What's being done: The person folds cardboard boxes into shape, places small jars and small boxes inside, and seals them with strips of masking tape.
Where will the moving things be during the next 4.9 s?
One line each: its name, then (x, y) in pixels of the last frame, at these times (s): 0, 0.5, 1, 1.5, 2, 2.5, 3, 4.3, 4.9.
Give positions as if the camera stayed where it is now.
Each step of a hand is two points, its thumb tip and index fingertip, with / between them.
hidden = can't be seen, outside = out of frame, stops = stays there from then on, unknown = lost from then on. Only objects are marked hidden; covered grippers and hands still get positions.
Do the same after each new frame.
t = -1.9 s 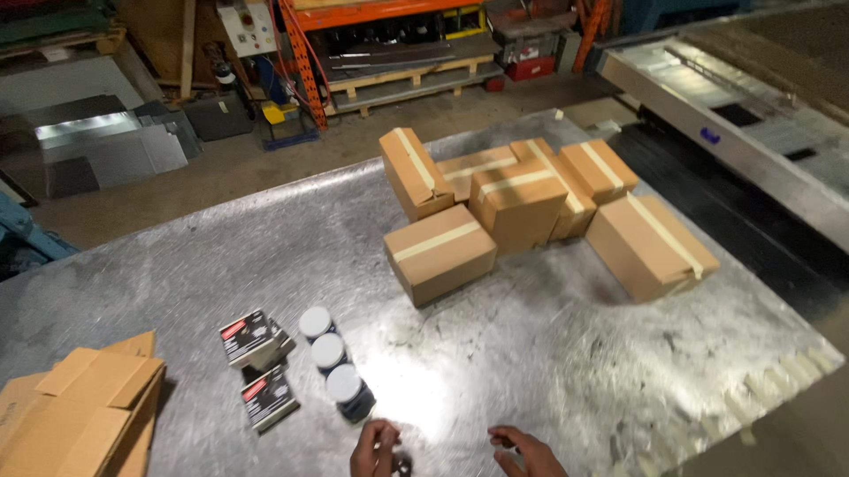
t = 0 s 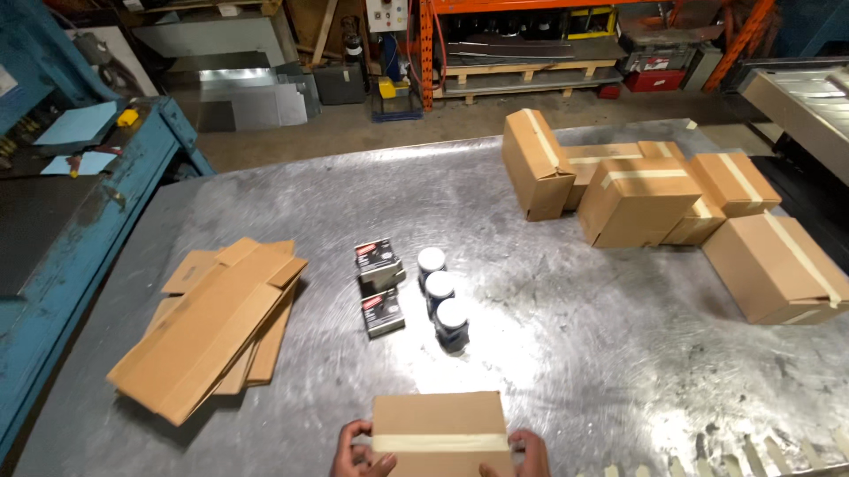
masking tape strip: (439, 443) (439, 443) (439, 443) (439, 443) (420, 434) (403, 444) (408, 447) (585, 435) outside
right hand: (483, 453)/(509, 439) (429, 449)/(439, 426) (427, 438)/(442, 436) (425, 438)/(439, 438) (424, 437)/(436, 437) (419, 445)/(411, 423) (414, 449)/(415, 435) (667, 427)/(657, 429) outside

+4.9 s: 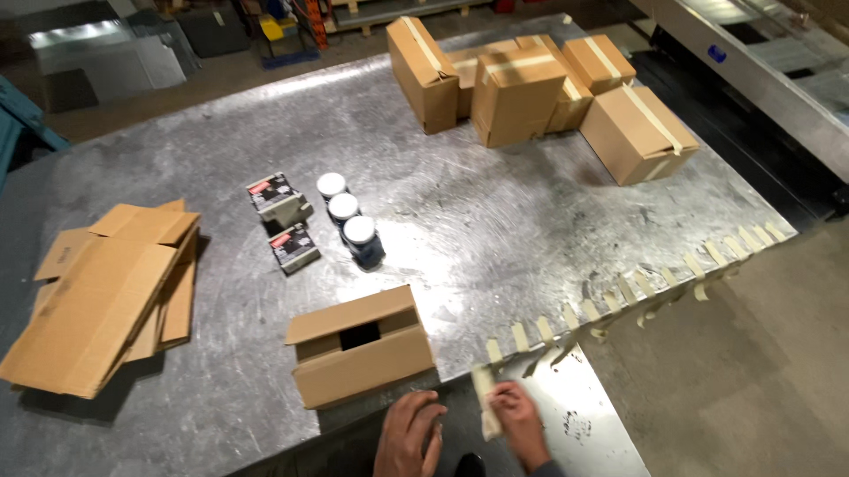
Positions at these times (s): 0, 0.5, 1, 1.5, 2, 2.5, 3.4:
cardboard box with printed logo: (361, 347) (361, 347) (361, 347) (361, 347) (369, 350) (373, 350) (402, 350)
masking tape strip: (486, 401) (478, 385) (479, 392) (465, 349) stops
left hand: (438, 424)/(441, 408) (466, 406)/(474, 375) (462, 394)/(469, 359) (425, 400)/(422, 365) (361, 380)/(371, 362) (327, 381)/(321, 340) (400, 353)/(388, 357)
right hand: (489, 400)/(495, 394) (473, 385)/(473, 387) (472, 412)/(473, 416) (503, 436)/(491, 441) (400, 362)/(383, 366) (432, 361)/(430, 319) (407, 360)/(444, 354)

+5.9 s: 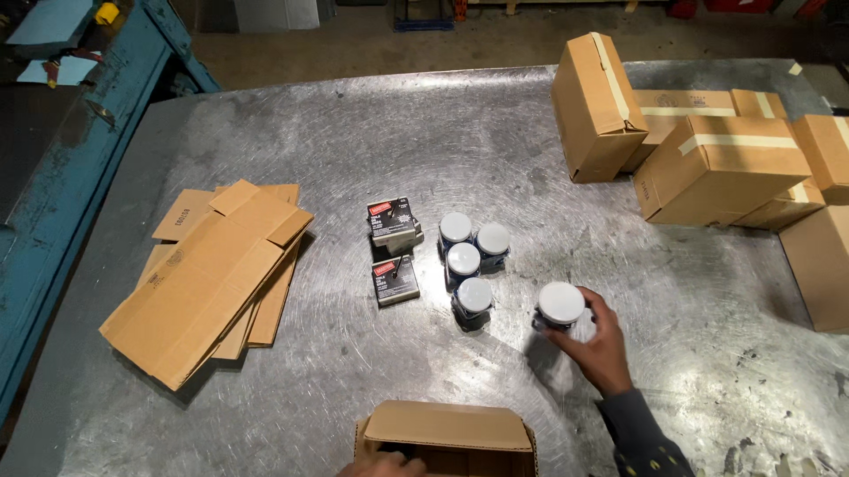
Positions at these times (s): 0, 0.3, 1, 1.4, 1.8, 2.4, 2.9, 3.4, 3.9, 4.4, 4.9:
cardboard box with printed logo: (447, 440) (443, 430) (434, 407) (434, 407) (434, 407) (414, 393) (401, 424) (393, 398) (386, 402) (382, 441) (382, 441)
masking tape strip: hidden hidden hidden hidden hidden hidden (405, 427) (404, 382) (345, 427) (357, 430) (592, 443)
blue jar with white lid: (557, 311) (517, 288) (505, 277) stops
small black box with red label: hidden hidden (436, 411) (393, 279) stops
right hand: (548, 334)/(572, 291) (511, 303)/(526, 264) (510, 301)/(520, 292) (505, 381)/(486, 375) unknown

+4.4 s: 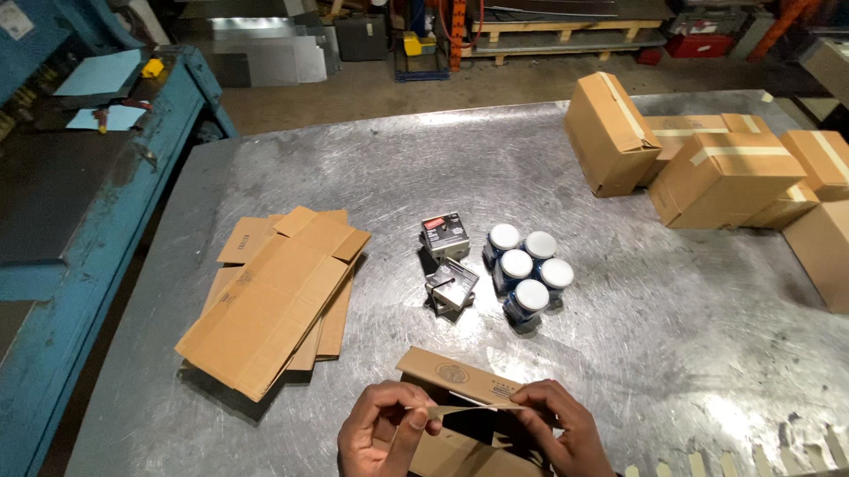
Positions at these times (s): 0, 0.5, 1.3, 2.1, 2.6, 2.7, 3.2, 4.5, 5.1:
cardboard box with printed logo: (471, 417) (471, 417) (471, 417) (471, 417) (471, 417) (471, 417) (471, 417) (384, 421) (315, 388)
masking tape strip: (471, 408) (683, 407) outside outside outside outside outside stops
left hand: (422, 409)/(423, 409) (552, 436)/(546, 391) outside outside outside/(606, 475) outside outside/(470, 446) (312, 450)/(259, 441) (225, 466)/(206, 469)
right hand: (522, 410)/(516, 404) (614, 412)/(600, 407) outside outside outside outside outside unknown

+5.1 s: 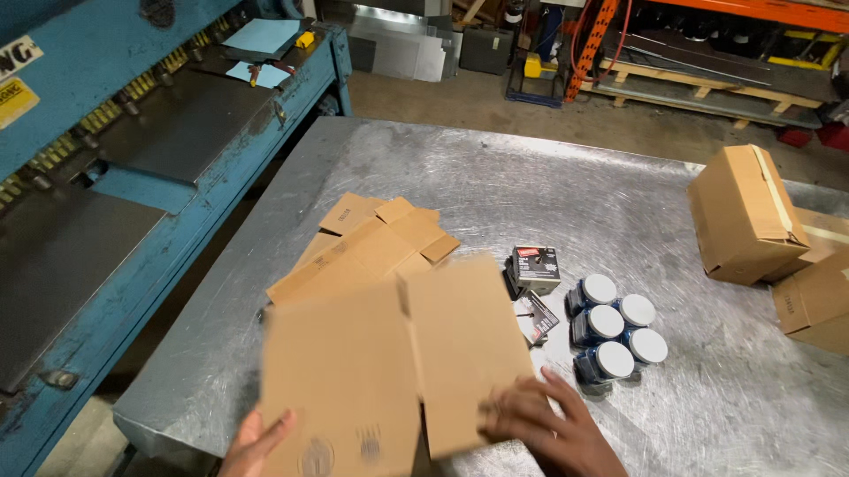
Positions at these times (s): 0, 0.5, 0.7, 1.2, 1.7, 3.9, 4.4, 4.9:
cardboard box with printed logo: (391, 371) (337, 279) stops
tall cardboard box: (816, 305) (816, 305) (816, 305) (816, 305) (816, 305) hidden (550, 476) outside
left hand: (290, 409)/(268, 404) (321, 329)/(320, 334) (308, 345)/(332, 359) (559, 417)/(561, 427) (803, 383)/(793, 378) unknown
right hand: (521, 445)/(493, 418) outside/(461, 441) outside/(473, 454) outside outside unknown

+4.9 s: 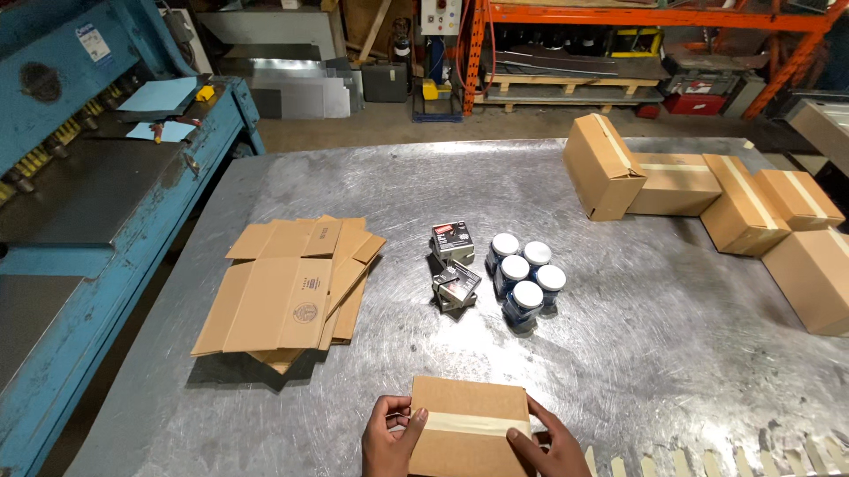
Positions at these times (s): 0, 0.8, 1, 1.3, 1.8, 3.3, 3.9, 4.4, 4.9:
tall cardboard box: (470, 427) (470, 406) (474, 400) (475, 400) (474, 402) (466, 405) (466, 399) stops
masking tape strip: (475, 424) (475, 424) (475, 424) (464, 396) (461, 405) (454, 441) (519, 356) (568, 388) (627, 464)
left hand: (423, 412)/(412, 406) (410, 382)/(414, 392) (417, 385)/(419, 387) (416, 389)/(418, 383) (417, 386)/(417, 395) (432, 382)/(443, 380) (482, 425)/(457, 355) (469, 433)/(477, 386) outside
right hand: (512, 424)/(526, 393) (529, 397)/(523, 378) (512, 398)/(518, 372) (498, 404)/(494, 383) (498, 404)/(492, 383) (479, 393)/(472, 368) (534, 352)/(527, 352) (605, 375)/(603, 376) (627, 462)/(618, 462)

